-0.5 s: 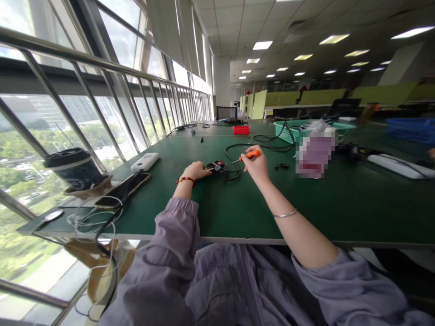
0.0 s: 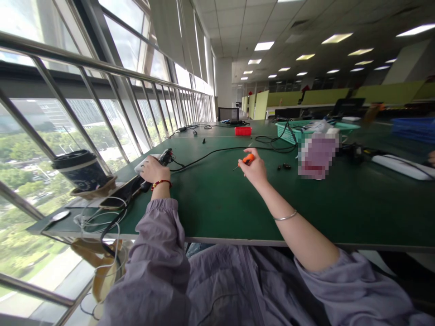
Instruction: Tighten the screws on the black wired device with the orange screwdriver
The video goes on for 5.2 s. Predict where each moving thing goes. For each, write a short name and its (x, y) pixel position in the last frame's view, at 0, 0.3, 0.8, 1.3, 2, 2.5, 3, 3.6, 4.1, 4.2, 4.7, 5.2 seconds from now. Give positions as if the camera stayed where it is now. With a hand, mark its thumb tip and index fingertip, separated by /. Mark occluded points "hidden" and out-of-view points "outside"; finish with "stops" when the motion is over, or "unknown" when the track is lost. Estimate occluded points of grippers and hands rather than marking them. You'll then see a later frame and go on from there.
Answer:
orange screwdriver: (247, 159) (244, 163) (251, 159) (255, 162) (251, 165) (251, 165) (251, 165) (242, 166) (259, 170) (259, 169) (255, 169) (255, 168)
black wired device: (159, 164) (161, 167) (185, 156) (241, 171) (240, 173) (240, 172) (240, 173) (229, 174) (233, 175) (233, 174) (235, 168) (238, 168)
left hand: (165, 167)/(159, 159) (160, 169)/(160, 164) (184, 161)/(184, 154) (249, 175)/(249, 170) (180, 170)/(177, 161) (183, 171)/(185, 165) (208, 182)/(210, 180) (239, 187)/(248, 189) (243, 185)/(246, 186) (244, 185)/(245, 186) (242, 181)/(245, 182) (242, 168)/(244, 167)
right hand: (240, 161)/(244, 153) (237, 165)/(238, 159) (246, 161)/(245, 156) (252, 165)/(250, 160) (248, 168)/(247, 165) (247, 168)/(247, 165) (247, 168)/(247, 165) (237, 169)/(238, 165) (254, 180)/(252, 169) (253, 179)/(252, 169) (248, 177)/(249, 168) (248, 176)/(249, 168)

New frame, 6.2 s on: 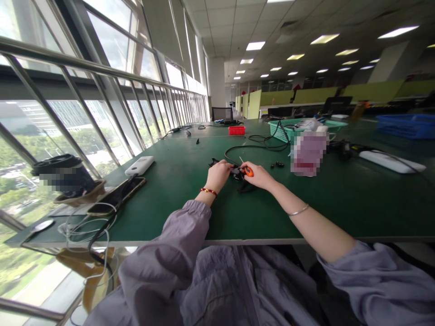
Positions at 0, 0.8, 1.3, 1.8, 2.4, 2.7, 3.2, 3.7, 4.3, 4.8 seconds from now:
orange screwdriver: (248, 170) (248, 171) (261, 158) (264, 160) (263, 160) (262, 158) (262, 160) stops
left hand: (230, 169)/(234, 168) (236, 171)/(239, 170) (234, 176)/(232, 164) (234, 176)/(227, 167) (233, 176)/(228, 166) (233, 176)/(228, 166) (231, 177)/(229, 166) (224, 176)/(230, 167) stops
right hand: (245, 176)/(240, 169) (245, 177)/(240, 169) (254, 155)/(255, 158) (267, 151)/(262, 161) (265, 150)/(262, 160) (260, 155)/(263, 146) (255, 158)/(259, 147) (253, 158)/(259, 146) (254, 155)/(257, 150) (255, 156)/(255, 154)

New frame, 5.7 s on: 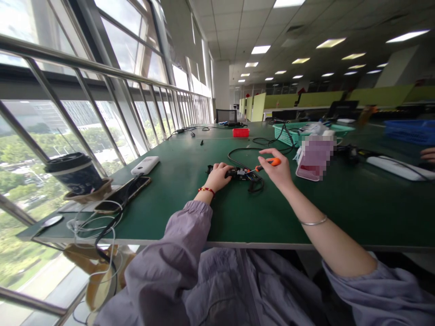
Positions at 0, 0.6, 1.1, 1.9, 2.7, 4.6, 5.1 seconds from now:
left hand: (230, 177)/(234, 168) (230, 177)/(234, 169) (230, 177)/(234, 169) (230, 177)/(234, 168) (229, 173)/(232, 164) (182, 105)/(195, 84) (231, 174)/(228, 167)
right hand: (260, 159)/(261, 155) (258, 161)/(260, 149) (260, 159)/(261, 153) (261, 154)/(263, 158) (260, 159)/(264, 146) (257, 160)/(261, 152) (257, 160)/(260, 157)

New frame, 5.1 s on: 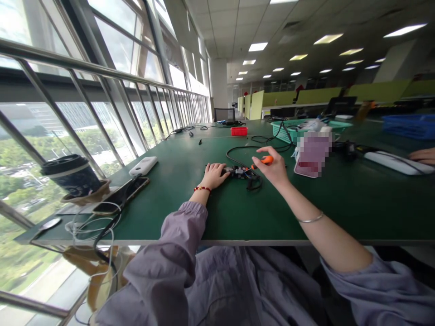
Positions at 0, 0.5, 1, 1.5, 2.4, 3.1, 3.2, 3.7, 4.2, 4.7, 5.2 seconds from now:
right hand: (254, 159)/(257, 156) (254, 159)/(258, 153) (255, 159)/(256, 155) (258, 157)/(259, 151) (255, 159)/(259, 150) (256, 158)/(263, 144) (257, 157)/(260, 149) (256, 158)/(258, 150) (255, 159)/(259, 147) (255, 160)/(267, 138) (256, 160)/(260, 145)

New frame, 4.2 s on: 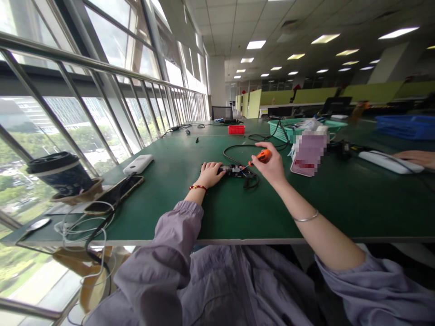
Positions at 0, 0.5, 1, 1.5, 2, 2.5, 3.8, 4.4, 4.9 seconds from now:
orange screwdriver: (258, 158) (255, 155) (259, 158) (257, 155) (260, 155) (256, 166) (245, 171) (257, 159) (250, 170)
black wired device: (226, 169) (226, 170) (226, 170) (226, 170) (226, 170) (226, 170) (146, 165) (233, 173) (227, 177)
right hand: (251, 157)/(255, 146) (251, 159)/(263, 136) (252, 159)/(257, 143) (251, 160)/(258, 141) (252, 157)/(262, 139) (246, 165)/(245, 167) (238, 175)/(237, 172) (249, 164)/(249, 155) (244, 180)/(244, 169)

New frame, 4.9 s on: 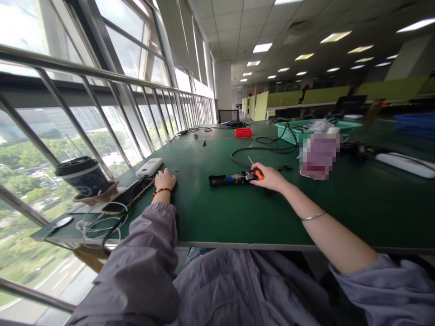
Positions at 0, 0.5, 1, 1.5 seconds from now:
left hand: (173, 175)/(169, 170) (174, 177)/(179, 169) (175, 177)/(178, 178) (183, 179)/(176, 179)

